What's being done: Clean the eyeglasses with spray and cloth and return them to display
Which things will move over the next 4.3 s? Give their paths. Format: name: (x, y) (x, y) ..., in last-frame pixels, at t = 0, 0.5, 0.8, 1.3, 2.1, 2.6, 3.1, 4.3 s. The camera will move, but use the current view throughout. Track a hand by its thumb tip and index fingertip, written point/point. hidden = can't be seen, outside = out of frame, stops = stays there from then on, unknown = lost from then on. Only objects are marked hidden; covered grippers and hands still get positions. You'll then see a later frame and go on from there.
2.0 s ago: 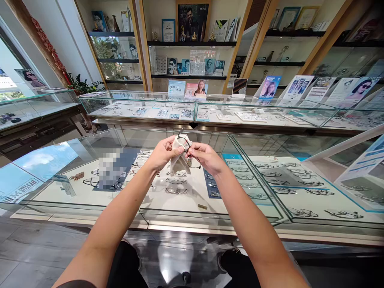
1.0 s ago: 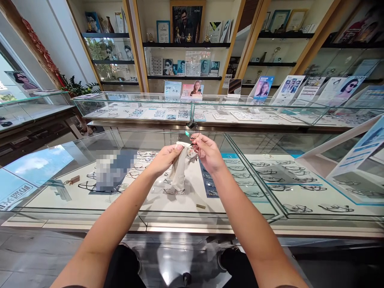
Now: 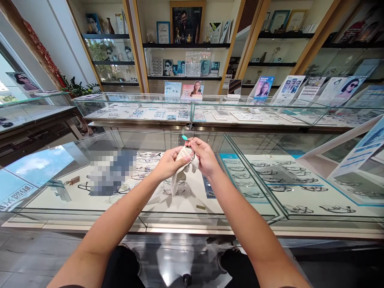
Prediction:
thin black-framed eyeglasses: (188, 144) (187, 144) (186, 144) (189, 142) (189, 144) (193, 140) (207, 132) (181, 146)
cream cleaning cloth: (182, 166) (181, 169) (180, 171) (180, 166) (179, 170) (182, 171) (181, 185) (181, 186)
left hand: (193, 158)/(191, 156) (186, 148)/(188, 157) (189, 152)/(189, 158) (195, 160)/(191, 155) (194, 159)/(191, 156) (184, 146)/(187, 157) (196, 172)/(197, 168) (170, 147)/(178, 146)
right hand: (190, 142)/(188, 146) (186, 146)/(187, 151) (185, 146)/(185, 150) (189, 142)/(189, 148) (190, 142)/(190, 147) (196, 139)/(197, 144) (210, 131)/(209, 135) (196, 151)/(197, 154)

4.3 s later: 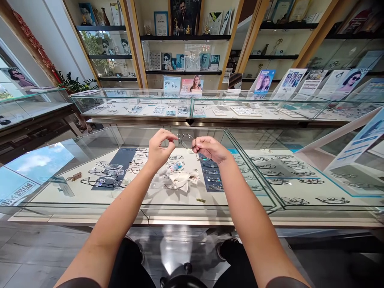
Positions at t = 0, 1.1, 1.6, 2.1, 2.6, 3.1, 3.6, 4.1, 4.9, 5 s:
thin black-framed eyeglasses: (182, 141) (183, 131) (174, 127) stops
left hand: (171, 142)/(178, 141) (177, 137)/(164, 124) (169, 131)/(153, 122) (171, 135)/(155, 127) stops
right hand: (196, 145)/(198, 149) (194, 139)/(199, 127) (182, 134)/(188, 125) (186, 137)/(192, 125) (185, 137)/(190, 126) (185, 137)/(189, 126) (186, 137)/(192, 123) stops

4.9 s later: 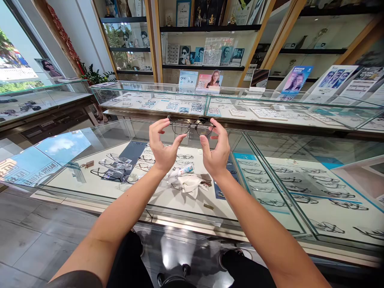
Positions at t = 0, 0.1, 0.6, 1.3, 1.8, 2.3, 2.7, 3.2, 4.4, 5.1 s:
right hand: (203, 137)/(211, 119) (202, 137)/(211, 120) (205, 138)/(211, 124) (204, 137)/(208, 125) (203, 137)/(207, 122) (203, 138)/(211, 120) (203, 135)/(210, 120) (203, 135)/(209, 121) (222, 128)/(215, 128) (218, 125)/(214, 128)

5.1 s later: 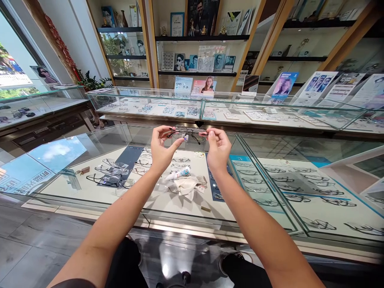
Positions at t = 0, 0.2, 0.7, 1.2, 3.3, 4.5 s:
thin black-framed eyeglasses: (189, 134) (189, 135) (189, 134) (177, 148) hidden (145, 179)
small white and blue spray bottle: (179, 173) (179, 173) (179, 173) (179, 173) hidden (226, 149)
left hand: (184, 139)/(169, 130) (183, 139)/(169, 129) (182, 138)/(168, 128) (179, 140)/(178, 142) (192, 157)/(196, 154) (137, 254)/(137, 234)
right hand: (211, 129)/(208, 132) (210, 130)/(207, 132) (209, 131)/(205, 133) (188, 146)/(183, 143) (164, 133)/(165, 135) (224, 153)/(226, 148)

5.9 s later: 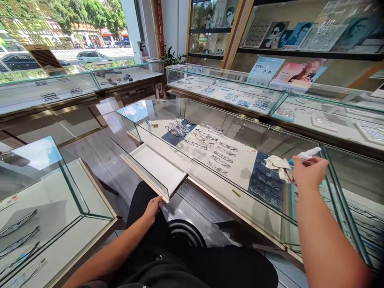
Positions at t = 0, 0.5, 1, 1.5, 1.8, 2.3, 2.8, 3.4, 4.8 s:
thin black-framed eyeglasses: (197, 143) (197, 143) (197, 143) (197, 144) (197, 145) (168, 175) (179, 159) (194, 155) (199, 153)
left hand: (165, 197)/(161, 199) (169, 189)/(167, 181) (184, 146)/(193, 140) (192, 143)/(192, 142) (192, 142)/(191, 143) (162, 168)/(162, 171) (177, 157)/(177, 157) (192, 152)/(191, 152) (202, 138)/(202, 138)

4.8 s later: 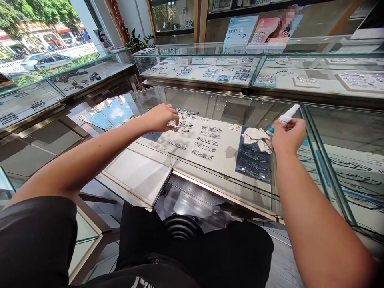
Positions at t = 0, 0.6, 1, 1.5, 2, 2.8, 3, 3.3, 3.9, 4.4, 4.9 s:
brown-framed eyeglasses: (179, 128) (179, 128) (179, 128) (152, 171) (155, 159) (181, 136) (181, 137) (182, 137) (185, 135) (182, 136) (182, 136)
left hand: (173, 129)/(175, 128) (174, 129)/(173, 128) (173, 129)/(173, 128) (145, 164)/(148, 166) (150, 159)/(151, 161) (178, 137)/(178, 139) (178, 137)/(178, 139) (178, 138)/(179, 139) (181, 139)/(182, 137) (170, 149)/(169, 149) (150, 171)/(152, 173)

